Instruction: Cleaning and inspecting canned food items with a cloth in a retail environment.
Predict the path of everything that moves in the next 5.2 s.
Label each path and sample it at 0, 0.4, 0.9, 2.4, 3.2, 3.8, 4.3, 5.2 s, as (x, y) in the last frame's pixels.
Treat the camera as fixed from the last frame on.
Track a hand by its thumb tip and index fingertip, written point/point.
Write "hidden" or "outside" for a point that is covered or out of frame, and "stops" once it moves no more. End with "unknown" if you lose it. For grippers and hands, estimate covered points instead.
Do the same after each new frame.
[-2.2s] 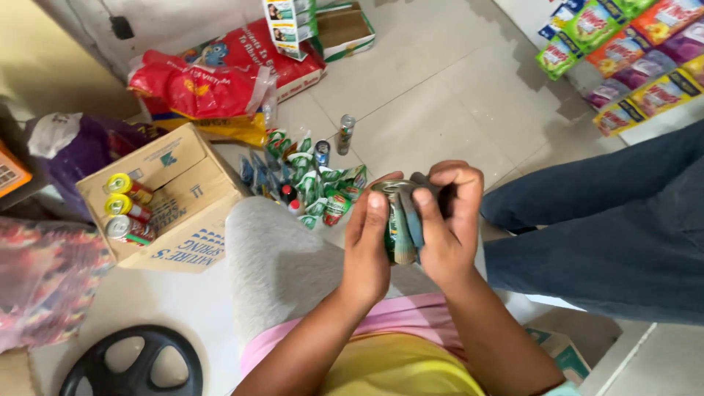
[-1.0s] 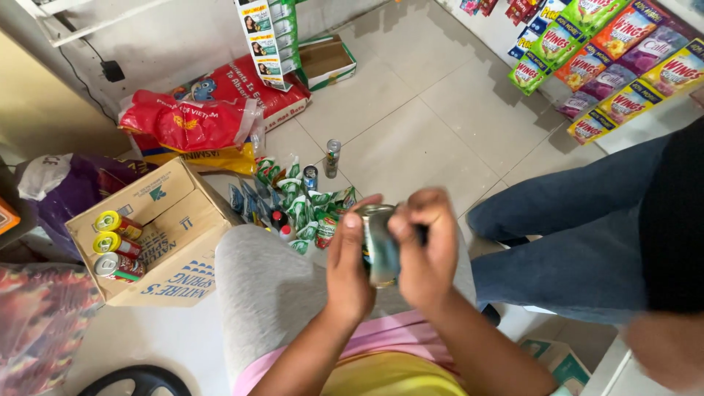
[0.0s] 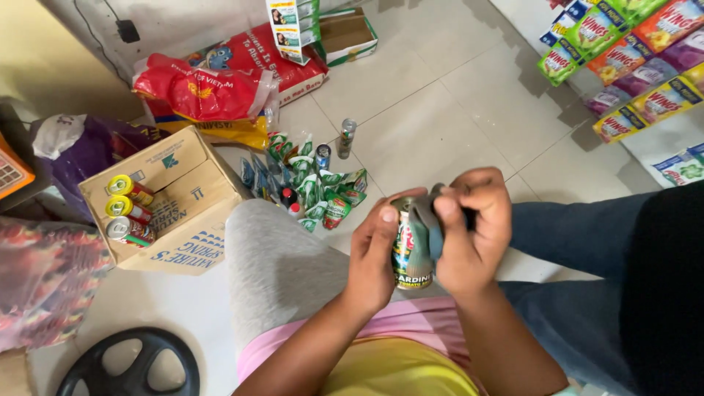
green Young's Town sardine can: (410, 244) (401, 238) (391, 236) (400, 228) (396, 228) (395, 232) (406, 243) (397, 234)
grey-blue cleaning cloth: (429, 227) (425, 214) (404, 228) (421, 218) (401, 258) (402, 270) (426, 239) (401, 261)
left hand: (384, 208)/(415, 195) (400, 218)/(399, 189) (363, 205)/(386, 196) (395, 211)/(408, 197) (375, 200)/(395, 200) (375, 203)/(400, 206) (383, 208)/(416, 213) (373, 199)/(400, 193)
right hand: (437, 204)/(452, 204) (415, 222)/(452, 186) (399, 220)/(417, 206) (424, 201)/(436, 200) (408, 241)/(417, 238) (413, 253)/(421, 249) (431, 222)/(442, 223) (407, 242)/(416, 236)

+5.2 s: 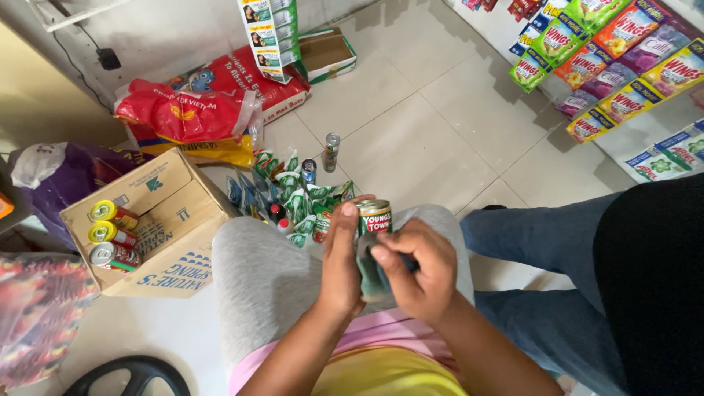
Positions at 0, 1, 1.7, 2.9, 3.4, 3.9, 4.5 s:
green Young's Town sardine can: (374, 240) (383, 240) (384, 238) (381, 246) (398, 250) (390, 244) (379, 245)
grey-blue cleaning cloth: (376, 265) (389, 235) (385, 251) (392, 250) (414, 229) (395, 250) (399, 231)
left hand: (347, 208)/(374, 200) (366, 213)/(379, 195) (363, 207)/(384, 194) (367, 220)/(387, 204) (375, 217)/(403, 205) (364, 215)/(394, 209) (358, 220)/(381, 204)
right hand: (381, 246)/(389, 240) (396, 219)/(407, 217) (394, 233)/(405, 230) (398, 230)/(410, 226) (417, 214)/(430, 213) (398, 230)/(409, 228) (381, 260)/(413, 211)

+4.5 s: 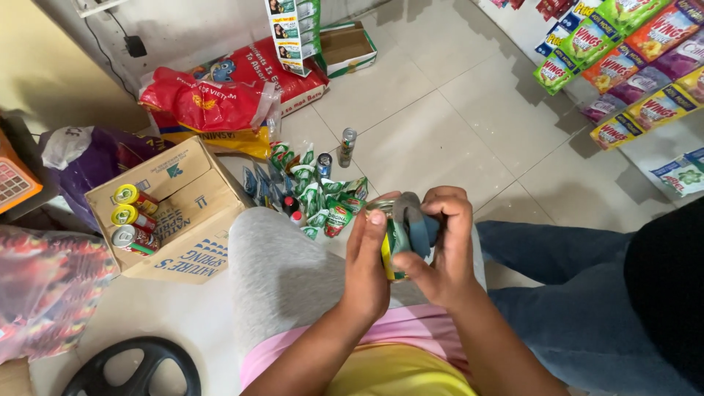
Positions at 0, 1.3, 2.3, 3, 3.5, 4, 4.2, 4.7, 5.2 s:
grey-blue cleaning cloth: (416, 227) (404, 264) (420, 220) (396, 244) (415, 217) (419, 217) (408, 235) (406, 223) (410, 214)
left hand: (374, 214)/(397, 199) (353, 205)/(366, 199) (376, 213)/(404, 208) (356, 206)/(382, 195) (367, 210)/(395, 203) (365, 209)/(403, 210) (351, 202)/(391, 205) (364, 211)/(386, 201) (367, 215)/(390, 209)
right hand: (396, 255)/(431, 207) (396, 263)/(416, 253) (414, 222)/(434, 218) (389, 241)/(410, 234) (404, 220)/(425, 215) (407, 222)/(429, 217) (394, 235)/(415, 231) (393, 225)/(416, 219) (398, 213)/(418, 209)

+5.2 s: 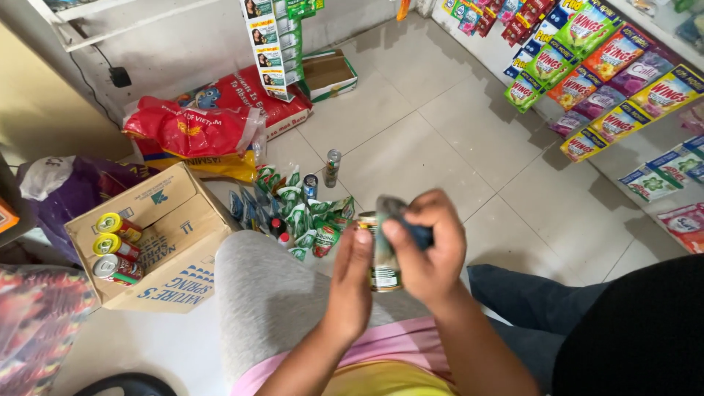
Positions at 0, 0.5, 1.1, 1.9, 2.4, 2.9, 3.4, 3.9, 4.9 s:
green Young's Town sardine can: (380, 253) (355, 241) (354, 243) (371, 256) (361, 253) (373, 254) (392, 262) stops
grey-blue cleaning cloth: (396, 229) (371, 278) (368, 282) (385, 267) (374, 282) (388, 264) (412, 230) (419, 268) (428, 282)
left hand: (355, 232)/(377, 224) (329, 219)/(351, 212) (325, 219)/(350, 208) (346, 227)/(371, 221) (331, 222)/(357, 220) (349, 227)/(376, 225) (364, 229)/(397, 238) (360, 231)/(398, 231) (414, 298)/(404, 237)
right hand: (384, 228)/(403, 223) (366, 272)/(383, 264) (364, 276)/(384, 268) (377, 262)/(398, 254) (372, 277)/(391, 270) (386, 260)/(406, 254) (403, 230)/(423, 226) (410, 268)/(428, 254) (422, 282)/(424, 257)

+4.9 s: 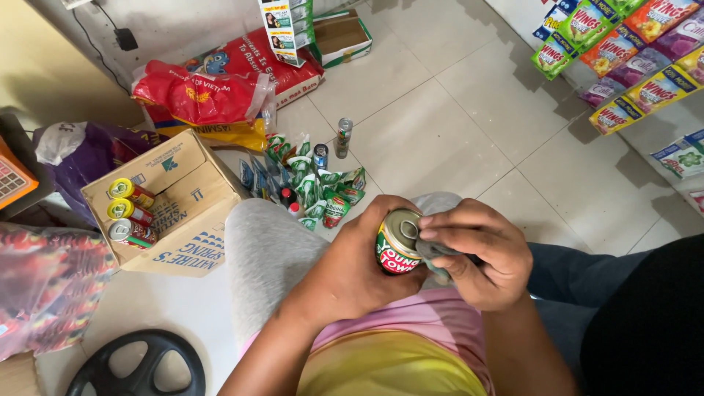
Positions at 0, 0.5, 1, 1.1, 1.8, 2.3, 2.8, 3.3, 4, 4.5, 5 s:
green Young's Town sardine can: (398, 243) (394, 232) (373, 248) (371, 251) (380, 227) (371, 233) (382, 242) (378, 240) (371, 239) (367, 237) (375, 246)
grey-blue cleaning cloth: (438, 261) (428, 254) (429, 267) (415, 267) (402, 251) (410, 261) (415, 255) (400, 242) (417, 244) (413, 260) (411, 248)
left hand: (422, 277)/(414, 213) (408, 257)/(395, 196) (389, 291)/(388, 212) (393, 294)/(388, 217) (364, 243)/(375, 192) (378, 233)/(371, 199) (377, 245)/(389, 205) (377, 237)/(379, 201) (363, 240)/(376, 204) (375, 241)/(368, 204) (378, 247)/(378, 212)
right hand: (432, 261)/(435, 235) (414, 253)/(424, 232) (419, 262)/(421, 239) (406, 269)/(408, 245) (390, 249)/(398, 234) (401, 259)/(401, 239) (404, 242)/(409, 228) (391, 224)/(407, 222) (396, 221)/(406, 223) (397, 238)/(400, 237) (392, 252)/(408, 231)

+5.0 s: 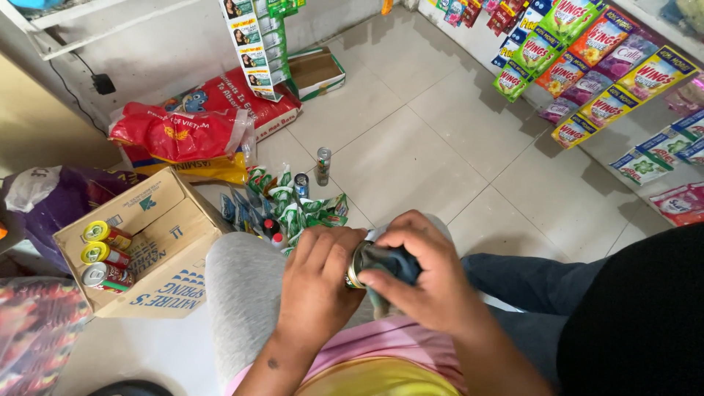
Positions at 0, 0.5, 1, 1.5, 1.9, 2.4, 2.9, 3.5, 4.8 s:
grey-blue cleaning cloth: (386, 267) (384, 265) (387, 264) (371, 263) (393, 272) (391, 274) (391, 268) (378, 270) (387, 278)
left hand: (357, 268)/(353, 234) (356, 268)/(349, 228) (363, 279)/(358, 235) (364, 274)/(357, 236) (367, 281)/(365, 239) (359, 267)/(356, 231) (368, 269)/(360, 235) (379, 284)/(372, 243) (366, 268)/(354, 233)
right hand: (369, 272)/(382, 251) (365, 265)/(369, 244) (371, 259)/(369, 240) (373, 268)/(363, 254) (372, 263)/(374, 251) (379, 259)/(382, 249) (384, 254)/(384, 244) (378, 277)/(368, 268) (376, 287)/(359, 271)

